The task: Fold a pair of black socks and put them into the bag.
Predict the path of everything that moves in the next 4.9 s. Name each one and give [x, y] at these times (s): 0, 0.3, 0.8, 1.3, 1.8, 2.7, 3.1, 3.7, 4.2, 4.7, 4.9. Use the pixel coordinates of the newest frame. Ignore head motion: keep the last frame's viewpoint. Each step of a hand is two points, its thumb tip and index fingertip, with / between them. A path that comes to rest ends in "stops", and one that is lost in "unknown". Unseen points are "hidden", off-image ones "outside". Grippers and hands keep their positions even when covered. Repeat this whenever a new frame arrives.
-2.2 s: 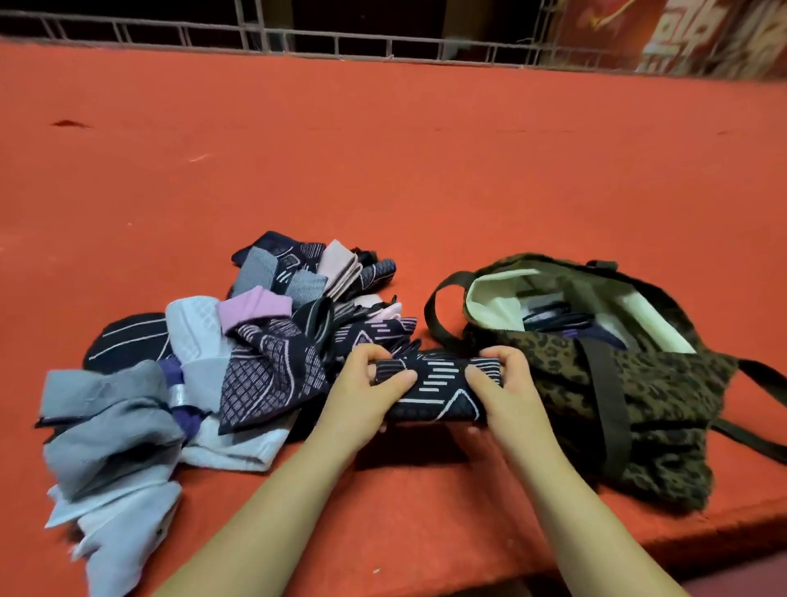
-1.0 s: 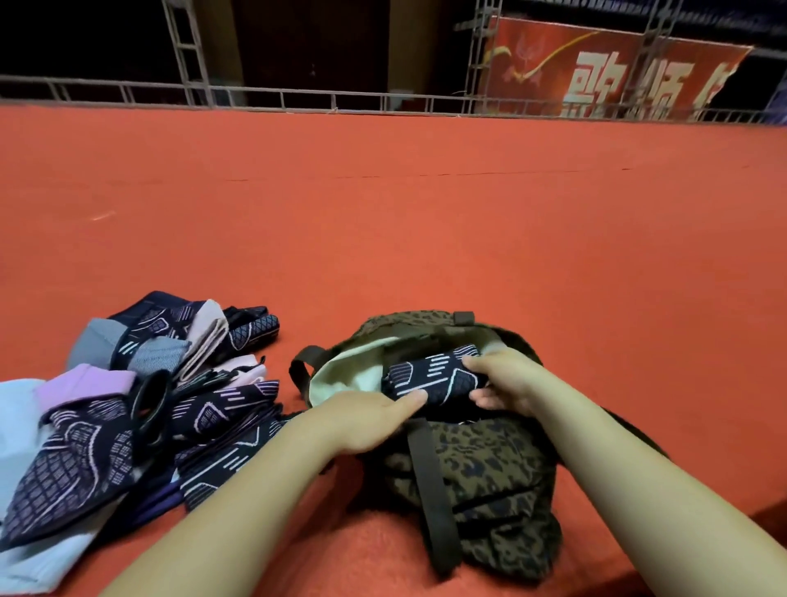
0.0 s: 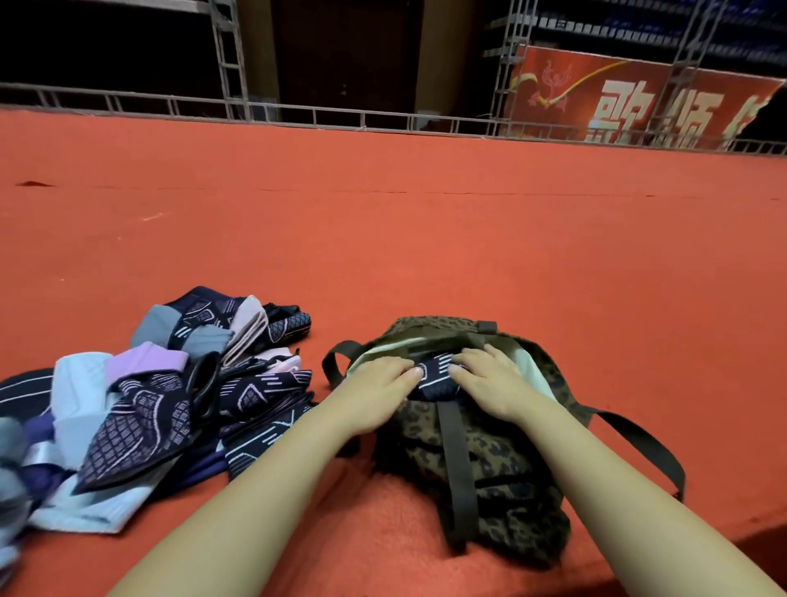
black socks with purple pattern: [139, 416] [139, 416] [135, 411] [204, 440] [228, 521] [186, 501] [185, 543] [183, 543] [217, 512] [222, 511] [217, 507]
left hand: [418, 367]/[416, 369] [289, 431]/[295, 439] [117, 454]/[118, 471] [140, 424]/[134, 398] [167, 432]/[148, 454] [75, 409]/[122, 407] [139, 444]/[128, 453] [98, 502]/[103, 475] [100, 468]/[120, 475] [72, 430]/[48, 441] [83, 476]/[87, 447]
right hand: [451, 365]/[449, 356] [345, 387]/[343, 375] [157, 436]/[176, 451] [186, 439]/[171, 417] [158, 477]/[189, 488] [134, 482]/[154, 484] [118, 484]/[141, 494] [129, 453]/[151, 485] [187, 420]/[165, 432] [218, 415]/[193, 431] [229, 402]/[199, 417]

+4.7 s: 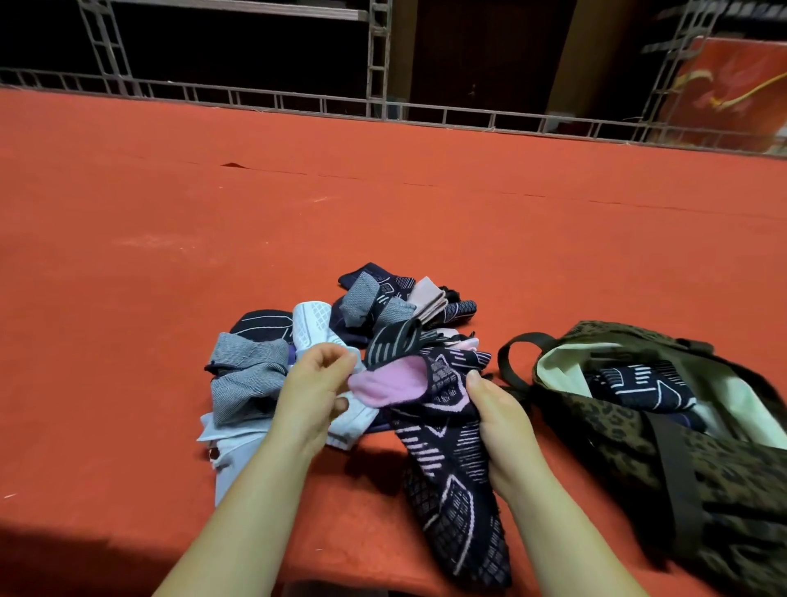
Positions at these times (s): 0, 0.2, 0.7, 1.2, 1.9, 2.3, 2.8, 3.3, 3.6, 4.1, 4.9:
black socks with purple pattern: [445, 455] [450, 450] [450, 457] [381, 464] [433, 412] [436, 373] [439, 538] [434, 524] [434, 524] [433, 513] [439, 520]
left hand: [356, 358]/[351, 361] [396, 393]/[394, 372] [381, 350]/[388, 360] [419, 332]/[414, 352] [407, 341]/[380, 329] [415, 338]/[407, 327] [415, 499]/[432, 515] [418, 512]/[409, 466] outside/[439, 518] [407, 528]/[423, 498] [429, 512]/[402, 494]
right hand: [465, 372]/[441, 381] [473, 364]/[442, 370] [469, 372]/[443, 378] [429, 365]/[423, 360] [456, 351]/[497, 339] [468, 336]/[475, 328] [464, 495]/[469, 521] [462, 461]/[480, 479] [461, 458]/[486, 458] [471, 549]/[461, 524] [465, 481]/[487, 511]

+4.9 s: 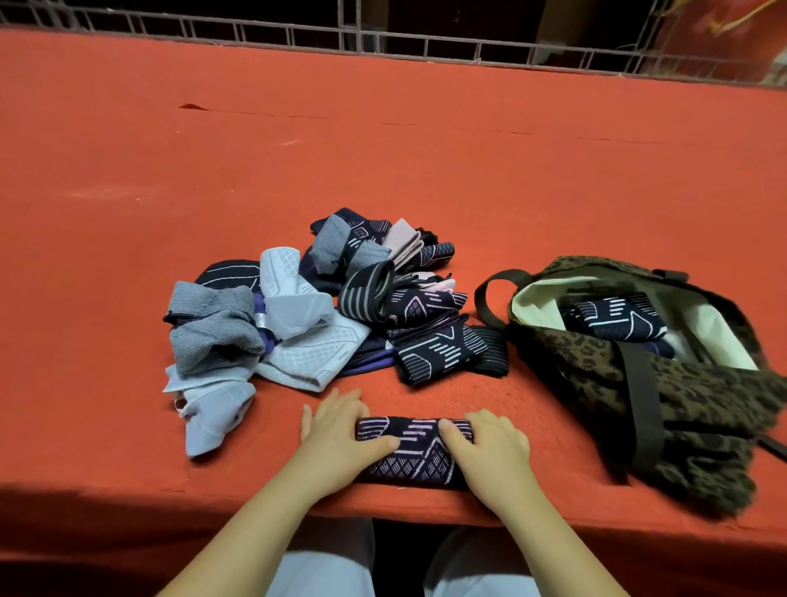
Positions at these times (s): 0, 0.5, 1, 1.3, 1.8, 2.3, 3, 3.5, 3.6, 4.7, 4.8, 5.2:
black socks with purple pattern: [413, 450] [550, 365] [632, 310] [615, 279] [597, 285] [570, 286] [581, 297] [591, 301] stops
black socks with gray pattern: [434, 352] [434, 352] [434, 352] [434, 352] [434, 352] [434, 352] [434, 352] [434, 352] [434, 352] [429, 337] [432, 351] [430, 407]
green leopard print bag: [642, 372] [642, 372] [642, 372] [642, 372] [632, 370] [620, 366] [623, 350] [649, 366] stops
left hand: [403, 443]/[377, 429] [513, 326]/[523, 326] [625, 288]/[617, 301] [615, 239]/[611, 261] [578, 270]/[573, 242] [587, 255]/[567, 255] [582, 218]/[574, 231] [449, 300]/[457, 299] [418, 317]/[428, 315] [401, 341]/[397, 314] [411, 355]/[395, 321] [413, 426]/[415, 364]
right hand: [439, 414]/[461, 440] [592, 347]/[618, 319] [663, 288]/[654, 291] [639, 264]/[629, 271] [634, 277]/[636, 276] [580, 293]/[570, 277] [599, 257]/[570, 285] [493, 290]/[500, 306] [469, 299]/[476, 312] [449, 318]/[445, 323] [448, 324]/[443, 319] [452, 376]/[460, 363]

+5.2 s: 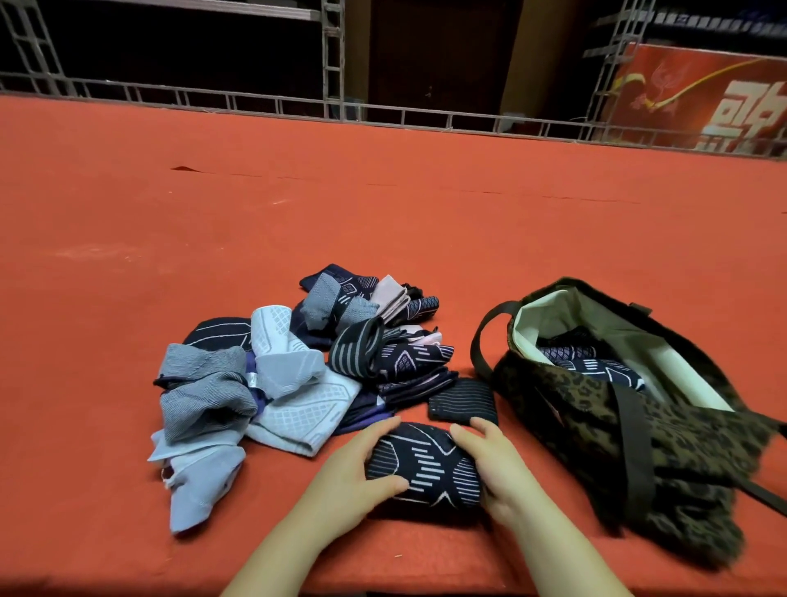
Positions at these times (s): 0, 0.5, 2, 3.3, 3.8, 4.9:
black socks with gray pattern: [424, 468] [429, 435] [430, 519] [433, 501] [532, 431] [579, 343]
left hand: [409, 490]/[409, 423] [402, 449]/[406, 387] [398, 515]/[364, 500] [418, 528]/[429, 476] [526, 437]/[517, 409] [584, 337]/[567, 338]
right hand: [445, 433]/[451, 419] [447, 428]/[450, 400] [456, 551]/[491, 524] [452, 553]/[431, 466] [556, 426]/[564, 409] [574, 326]/[578, 339]

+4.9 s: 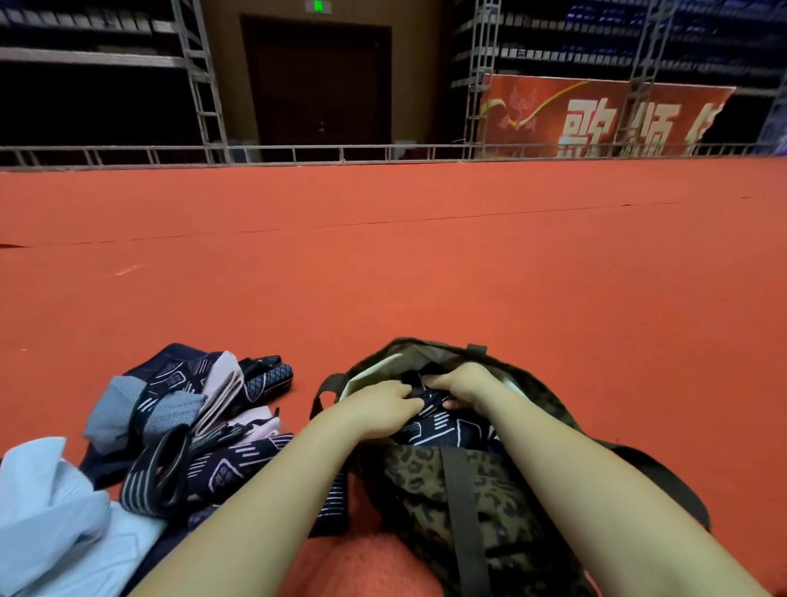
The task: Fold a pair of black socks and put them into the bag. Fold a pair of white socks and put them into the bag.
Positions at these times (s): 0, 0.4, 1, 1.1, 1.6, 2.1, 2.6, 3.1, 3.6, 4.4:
black socks with gray pattern: [428, 394] [432, 393] [402, 401] [402, 407] [402, 405] [402, 402] [417, 393] stops
white socks: [105, 554] [105, 554] [105, 554] [105, 554] [105, 554] [105, 554] [105, 554] [112, 524] [178, 550] [244, 494]
green leopard print bag: [467, 474] [467, 474] [470, 463] [472, 465] [475, 444] [467, 459] [484, 463] stops
left hand: [420, 394]/[413, 393] [418, 386]/[413, 385] [380, 361]/[373, 324] [380, 346]/[361, 309] [392, 322]/[371, 336] [365, 378]/[356, 375] [232, 562]/[237, 549] outside/[64, 545] [46, 531]/[90, 531] [132, 563]/[123, 486]
right hand: [420, 376]/[428, 388] [439, 383]/[462, 387] [424, 397]/[407, 387] [424, 400]/[409, 389] [402, 398]/[391, 399] [411, 377]/[400, 393] [259, 520]/[252, 526] [162, 550]/[164, 533] [141, 520]/[147, 505] [203, 447]/[202, 468]

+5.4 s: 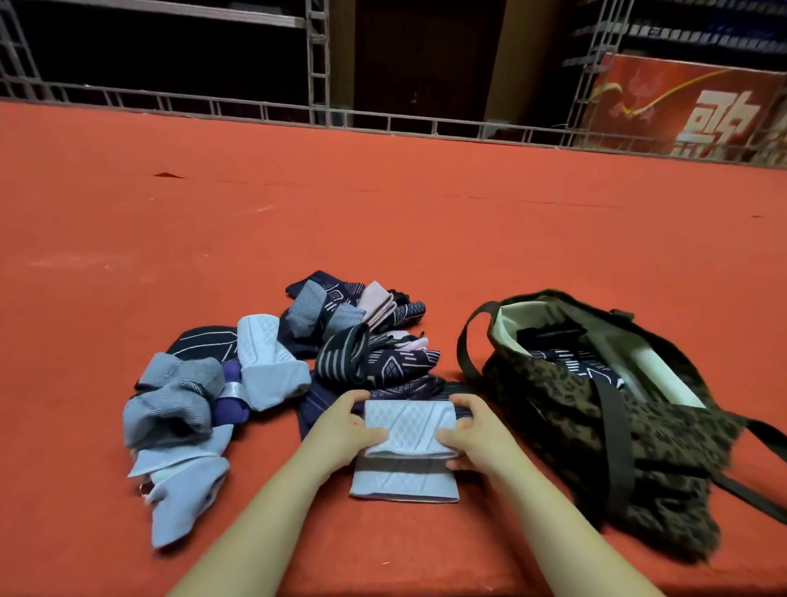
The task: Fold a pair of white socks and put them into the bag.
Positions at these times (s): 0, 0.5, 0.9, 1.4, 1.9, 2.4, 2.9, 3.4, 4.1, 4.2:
white socks: [408, 446] [406, 461] [400, 461] [405, 465] [418, 462] [411, 485] [405, 496] [499, 456] [574, 363] [575, 364]
left hand: [385, 433]/[371, 394] [380, 460]/[370, 401] [384, 433]/[382, 400] [389, 444]/[371, 421] [388, 500]/[381, 465] [386, 473]/[380, 468] [380, 463]/[357, 477] [502, 447]/[490, 415] [576, 346]/[568, 350] [569, 358]/[567, 374]
right hand: [436, 437]/[442, 404] [429, 469]/[452, 404] [419, 460]/[411, 426] [424, 439]/[450, 429] [447, 496]/[461, 463] [442, 475]/[446, 464] [428, 466]/[451, 481] [541, 423]/[543, 425] [612, 357]/[616, 363] [609, 358]/[617, 365]

